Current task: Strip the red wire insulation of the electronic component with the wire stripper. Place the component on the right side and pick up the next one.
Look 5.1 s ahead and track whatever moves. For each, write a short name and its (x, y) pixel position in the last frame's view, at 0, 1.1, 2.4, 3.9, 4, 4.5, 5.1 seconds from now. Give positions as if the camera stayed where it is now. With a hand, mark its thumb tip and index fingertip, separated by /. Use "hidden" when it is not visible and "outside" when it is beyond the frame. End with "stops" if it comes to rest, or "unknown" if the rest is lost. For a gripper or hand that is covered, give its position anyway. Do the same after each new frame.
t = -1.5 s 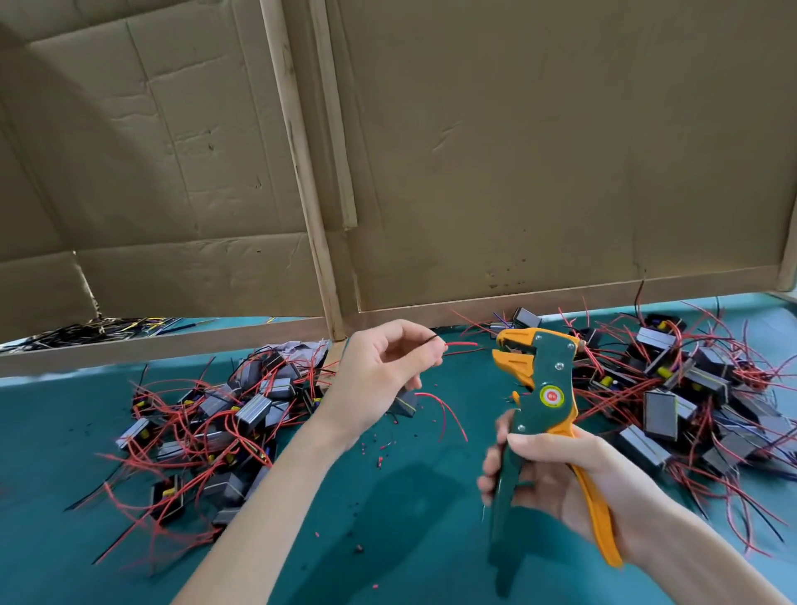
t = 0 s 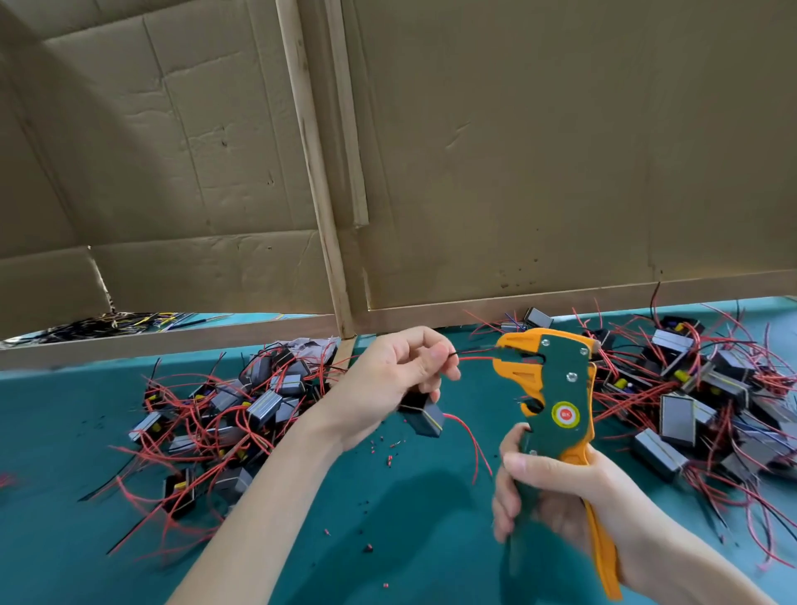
green and orange wire stripper: (560, 418) (546, 428) (542, 422) (541, 424) (540, 424) (542, 416) (552, 420)
black component with wires: (422, 415) (426, 416) (398, 415) hidden hidden hidden hidden
black component with wires: hidden hidden hidden hidden hidden (393, 379) (402, 393)
left hand: (450, 346)/(452, 365) (477, 356)/(473, 369) (445, 365)/(449, 373) (346, 404)/(350, 400) (350, 404)/(353, 400) (401, 327)/(400, 322) (467, 344)/(467, 351)
right hand: (500, 477)/(512, 477) (485, 492)/(487, 475) (497, 501)/(484, 469) (502, 475)/(493, 463) (502, 474)/(492, 463) (500, 474)/(487, 456) (505, 483)/(490, 456)

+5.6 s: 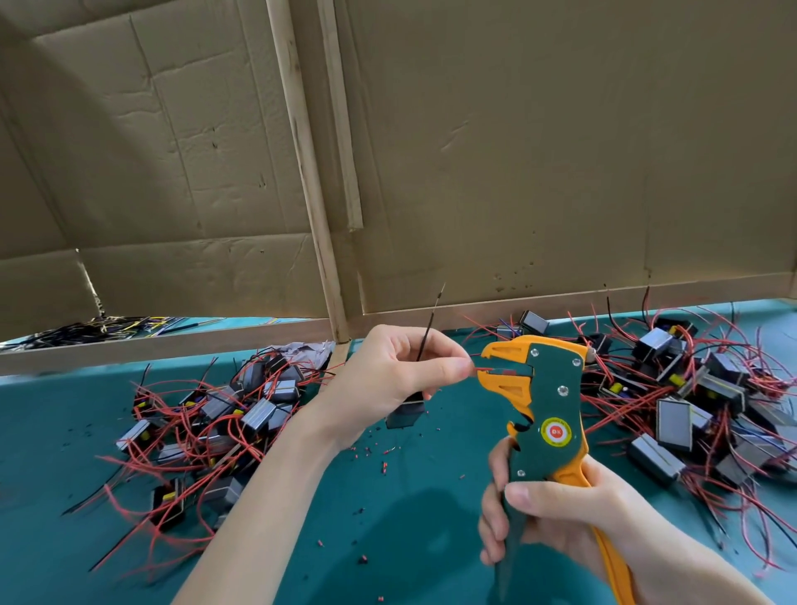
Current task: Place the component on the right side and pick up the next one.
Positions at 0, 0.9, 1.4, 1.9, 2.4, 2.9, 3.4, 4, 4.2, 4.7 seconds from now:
green and orange wire stripper: (552, 437) (572, 415) (557, 431) (554, 444) (544, 437) (549, 434) (554, 443) (548, 423) (566, 419) (557, 420)
black component with wires: (405, 412) (405, 390) (404, 413) (393, 418) (384, 417) (382, 419) (389, 421) (590, 345) (652, 322) (732, 495)
left hand: (476, 371)/(468, 378) (455, 350)/(466, 341) (473, 365)/(476, 366) (471, 378)/(473, 377) (455, 372)/(454, 376) (456, 370)/(456, 375) (457, 374)/(462, 381) (535, 264)/(535, 267) (649, 264)/(650, 261) (343, 378)/(349, 359)
right hand: (494, 491)/(495, 483) (521, 471)/(512, 455) (511, 494)/(500, 479) (493, 499)/(502, 500) (507, 512)/(482, 485) (506, 505)/(489, 482) (494, 499)/(507, 501) (496, 466)/(494, 472) (511, 453)/(495, 454) (511, 450)/(505, 456)

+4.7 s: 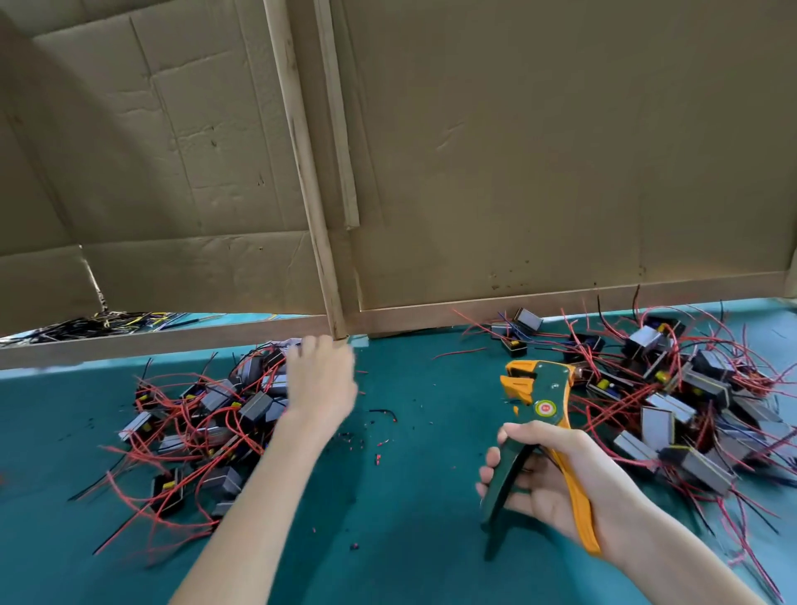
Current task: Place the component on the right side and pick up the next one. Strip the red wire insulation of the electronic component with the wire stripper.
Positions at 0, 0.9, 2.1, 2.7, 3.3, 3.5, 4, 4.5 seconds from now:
green and orange wire stripper: (543, 413) (569, 402) (588, 391) (594, 380) (547, 415) (544, 417) (544, 426) (550, 408)
black component with wires: hidden hidden (415, 458) (429, 400) hidden hidden hidden (396, 415)
left hand: (338, 373)/(345, 354) (389, 347)/(393, 315) (418, 407)/(422, 406) (433, 330)/(442, 327) (467, 351)/(471, 353) (467, 357)/(473, 362) (464, 367)/(468, 370) (414, 325)/(428, 304)
right hand: (498, 442)/(493, 448) (524, 418)/(515, 423) (541, 403)/(533, 408) (547, 400)/(533, 403) (497, 461)/(489, 455) (497, 468)/(491, 460) (484, 476)/(500, 477) (491, 452)/(486, 443)

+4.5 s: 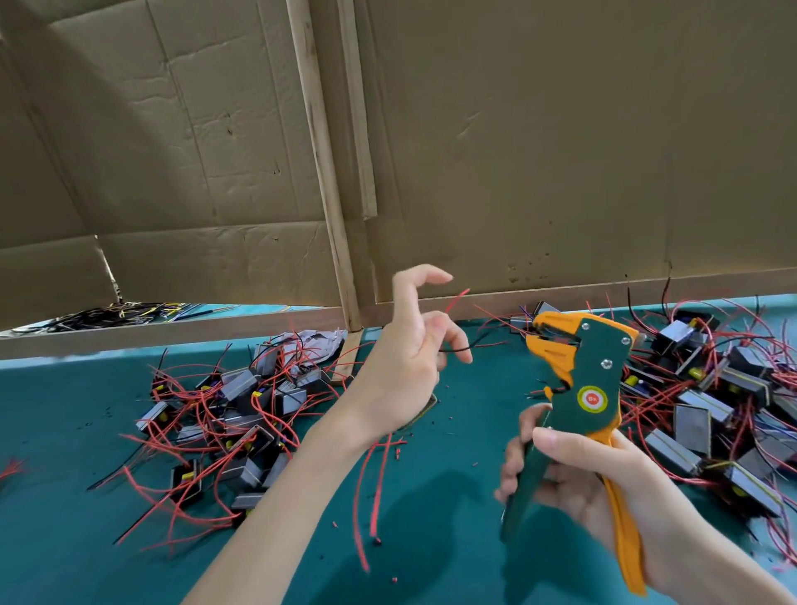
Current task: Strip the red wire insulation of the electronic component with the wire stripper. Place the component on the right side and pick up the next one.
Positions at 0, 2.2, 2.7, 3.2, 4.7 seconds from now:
green and orange wire stripper: (588, 404) (535, 424) (549, 415) (559, 412) (580, 390)
black component with wires: (421, 409) hidden (629, 350) stops
black component with wires: (363, 387) (363, 387) (363, 387) hidden (433, 382)
right hand: (526, 449)/(517, 439) (393, 604)/(377, 587) (532, 426)/(497, 427) (542, 417)/(506, 414) (546, 425)/(508, 378)

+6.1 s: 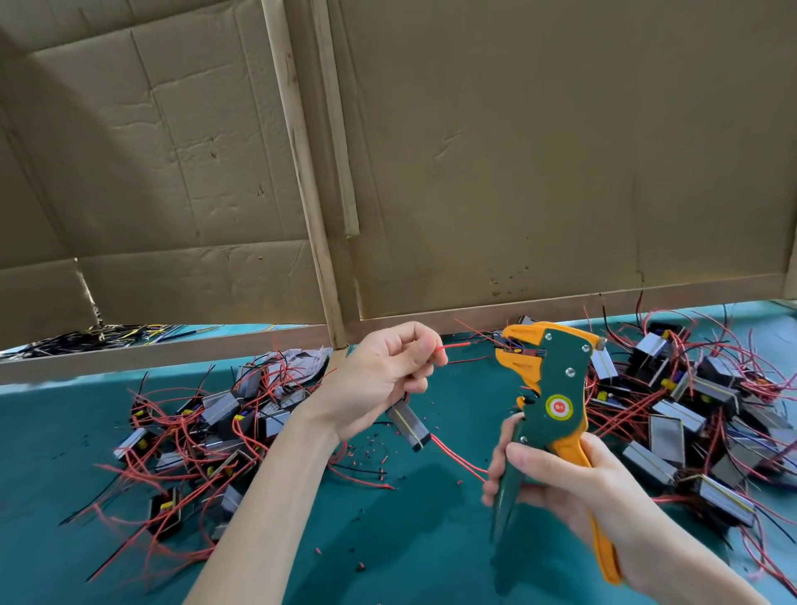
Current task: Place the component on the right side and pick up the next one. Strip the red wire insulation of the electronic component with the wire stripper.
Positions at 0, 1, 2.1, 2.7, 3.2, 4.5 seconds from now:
green and orange wire stripper: (555, 413) (536, 440) (548, 429) (553, 422) stops
black component with wires: (408, 424) (395, 436) hidden hidden hidden hidden
black component with wires: (309, 461) (309, 461) (309, 461) (308, 462) (369, 445) (376, 420)
left hand: (436, 338)/(440, 356) (454, 372)/(458, 386) (584, 374)/(590, 356) (356, 441)/(342, 445) (370, 415)/(357, 417) (396, 429)/(398, 420)
right hand: (509, 474)/(492, 458) (474, 501)/(497, 503) (508, 462)/(492, 458) (516, 454)/(499, 450) stops

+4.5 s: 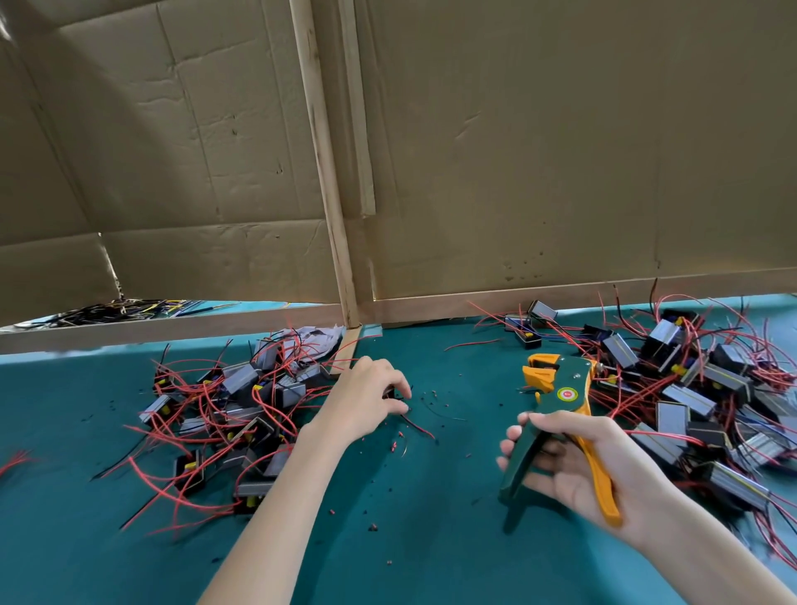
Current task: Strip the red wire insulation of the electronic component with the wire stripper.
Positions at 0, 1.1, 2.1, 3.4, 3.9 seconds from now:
black component with wires: (389, 394) (408, 378) (403, 389) (428, 426) (430, 445)
left hand: (407, 405)/(409, 396) (445, 329)/(460, 319) (477, 349)/(474, 357) (442, 324)/(475, 321) (450, 370)/(451, 350)
right hand: (526, 428)/(512, 421) (516, 446)/(494, 433) (505, 482)/(499, 456) (506, 454)/(488, 437) (522, 435)/(503, 419)

